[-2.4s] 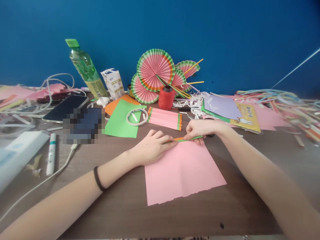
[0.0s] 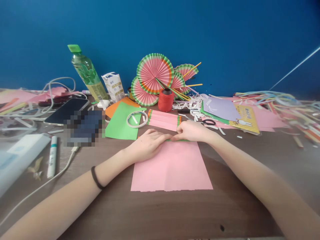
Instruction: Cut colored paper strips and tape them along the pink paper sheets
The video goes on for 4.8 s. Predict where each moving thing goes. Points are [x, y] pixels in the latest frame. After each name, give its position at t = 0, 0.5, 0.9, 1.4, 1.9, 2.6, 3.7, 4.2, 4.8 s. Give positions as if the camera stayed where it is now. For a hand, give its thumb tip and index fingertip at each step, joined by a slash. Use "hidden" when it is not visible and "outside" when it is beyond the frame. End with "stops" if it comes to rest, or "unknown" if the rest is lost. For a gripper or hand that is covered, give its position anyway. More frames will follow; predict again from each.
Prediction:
large pink paper sheet: [171, 164] [169, 166] [169, 165] [169, 155] [169, 155] [169, 155] [169, 154] [169, 149] [169, 149]
long orange paper strip: [170, 139] [172, 140] [172, 139] [168, 133] [164, 133] [164, 133] [162, 132] [165, 128] [165, 129]
left hand: [160, 143]/[172, 139] [161, 144]/[172, 140] [160, 144]/[168, 138] [156, 136]/[161, 128] [146, 127]/[151, 123] [140, 126]/[137, 125] [152, 134]/[155, 136] [158, 138]/[162, 128] [112, 105]/[114, 101]
right hand: [171, 139]/[186, 137] [180, 144]/[192, 139] [194, 144]/[200, 138] [191, 133]/[193, 131] [174, 129]/[166, 125] [169, 137]/[171, 135] [169, 136]/[169, 135] [168, 131]/[164, 128] [171, 127]/[168, 128]

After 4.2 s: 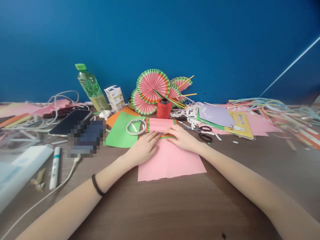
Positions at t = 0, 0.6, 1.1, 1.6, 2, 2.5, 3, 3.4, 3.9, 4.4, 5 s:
orange paper sheet: [119, 113] [119, 113] [113, 109] [133, 98] [153, 122] [148, 122] [145, 120] [144, 120] [142, 119] [152, 124] [158, 128]
black-handled scissors: [198, 131] [198, 131] [198, 131] [198, 131] [199, 131] [195, 118] [184, 114] [176, 114] [175, 120] [160, 126] [166, 125]
left hand: [157, 146]/[161, 135] [114, 116]/[116, 112] [103, 116]/[106, 110] [124, 112]/[121, 109] [152, 135]/[150, 126] [150, 134]/[148, 125] [149, 132]/[146, 124] [148, 132]/[143, 122] [146, 131]/[147, 126] [151, 130]/[152, 126] [157, 133]/[158, 132]
right hand: [167, 139]/[163, 136] [170, 135]/[167, 136] [174, 131]/[170, 133] [206, 130]/[203, 129] [204, 132]/[205, 131] [206, 123]/[203, 122] [192, 123]/[184, 113] [186, 116]/[177, 118] [180, 129]/[175, 122] [166, 140]/[162, 127] [163, 139]/[165, 127]

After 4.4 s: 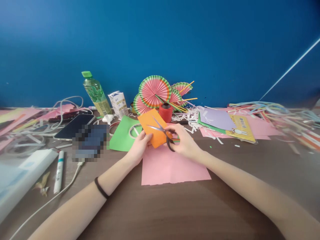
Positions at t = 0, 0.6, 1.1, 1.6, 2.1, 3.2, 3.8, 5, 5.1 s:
orange paper sheet: [154, 128] [161, 132] [153, 130] [137, 118] [140, 118] stops
black-handled scissors: [164, 131] [170, 130] [172, 128] [168, 134] stops
left hand: [154, 133]/[155, 130] [160, 136]/[161, 136] [149, 131]/[148, 126] [135, 121]/[132, 118] [137, 122]/[135, 119] stops
right hand: [168, 144]/[164, 131] [165, 143]/[168, 131] [168, 136]/[170, 135] [167, 145]/[167, 141] [166, 143]/[166, 141] [166, 143]/[166, 140] [167, 144]/[166, 141] stops

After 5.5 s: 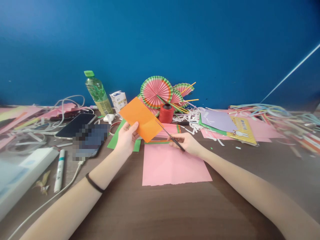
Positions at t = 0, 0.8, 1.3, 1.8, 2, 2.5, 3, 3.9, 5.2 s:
orange paper sheet: [142, 119] [143, 120] [143, 120] [149, 124] [150, 125] [151, 126] stops
left hand: [139, 123]/[137, 120] [141, 124]/[139, 120] [141, 124]/[139, 120] [147, 128]/[145, 123] [147, 128]/[146, 123] [149, 130]/[147, 125] [149, 129]/[148, 125] [149, 130]/[147, 125] [146, 128]/[144, 122]

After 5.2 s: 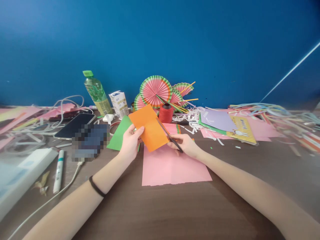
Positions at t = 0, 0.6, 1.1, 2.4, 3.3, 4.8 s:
orange paper sheet: [150, 128] [156, 135] [159, 136] [158, 137] [158, 137] [161, 140]
left hand: [146, 128]/[144, 122] [152, 133]/[150, 128] [156, 136]/[154, 130] [155, 136]/[154, 130] [155, 136]/[154, 130] [157, 138]/[156, 132]

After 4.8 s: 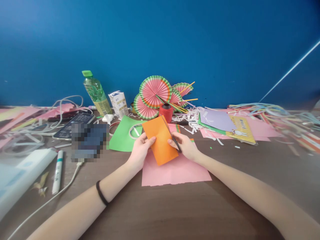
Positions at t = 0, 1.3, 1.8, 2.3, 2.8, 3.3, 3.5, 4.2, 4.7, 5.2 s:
orange paper sheet: [161, 140] [162, 142] [162, 142] [163, 142] [162, 143] [152, 135] [148, 135] [152, 142] stops
black-handled scissors: [171, 135] [172, 134] [172, 132] [172, 133] [171, 132] [174, 127] [176, 129] [177, 134] stops
left hand: [157, 138]/[156, 132] [159, 139]/[158, 133] [159, 139]/[158, 133] [159, 139]/[158, 133] [158, 139]/[158, 133] [150, 133]/[150, 127] [146, 130]/[148, 125] [152, 134]/[154, 130] [152, 135]/[154, 132] [153, 135]/[154, 133]
right hand: [166, 143]/[168, 141] [167, 142]/[170, 141] [168, 139]/[171, 141] [167, 141]/[168, 140] [168, 139]/[172, 140] [173, 133]/[173, 134] [175, 136]/[175, 137] [177, 141]/[172, 139] [179, 143]/[172, 138] [179, 143]/[172, 139]

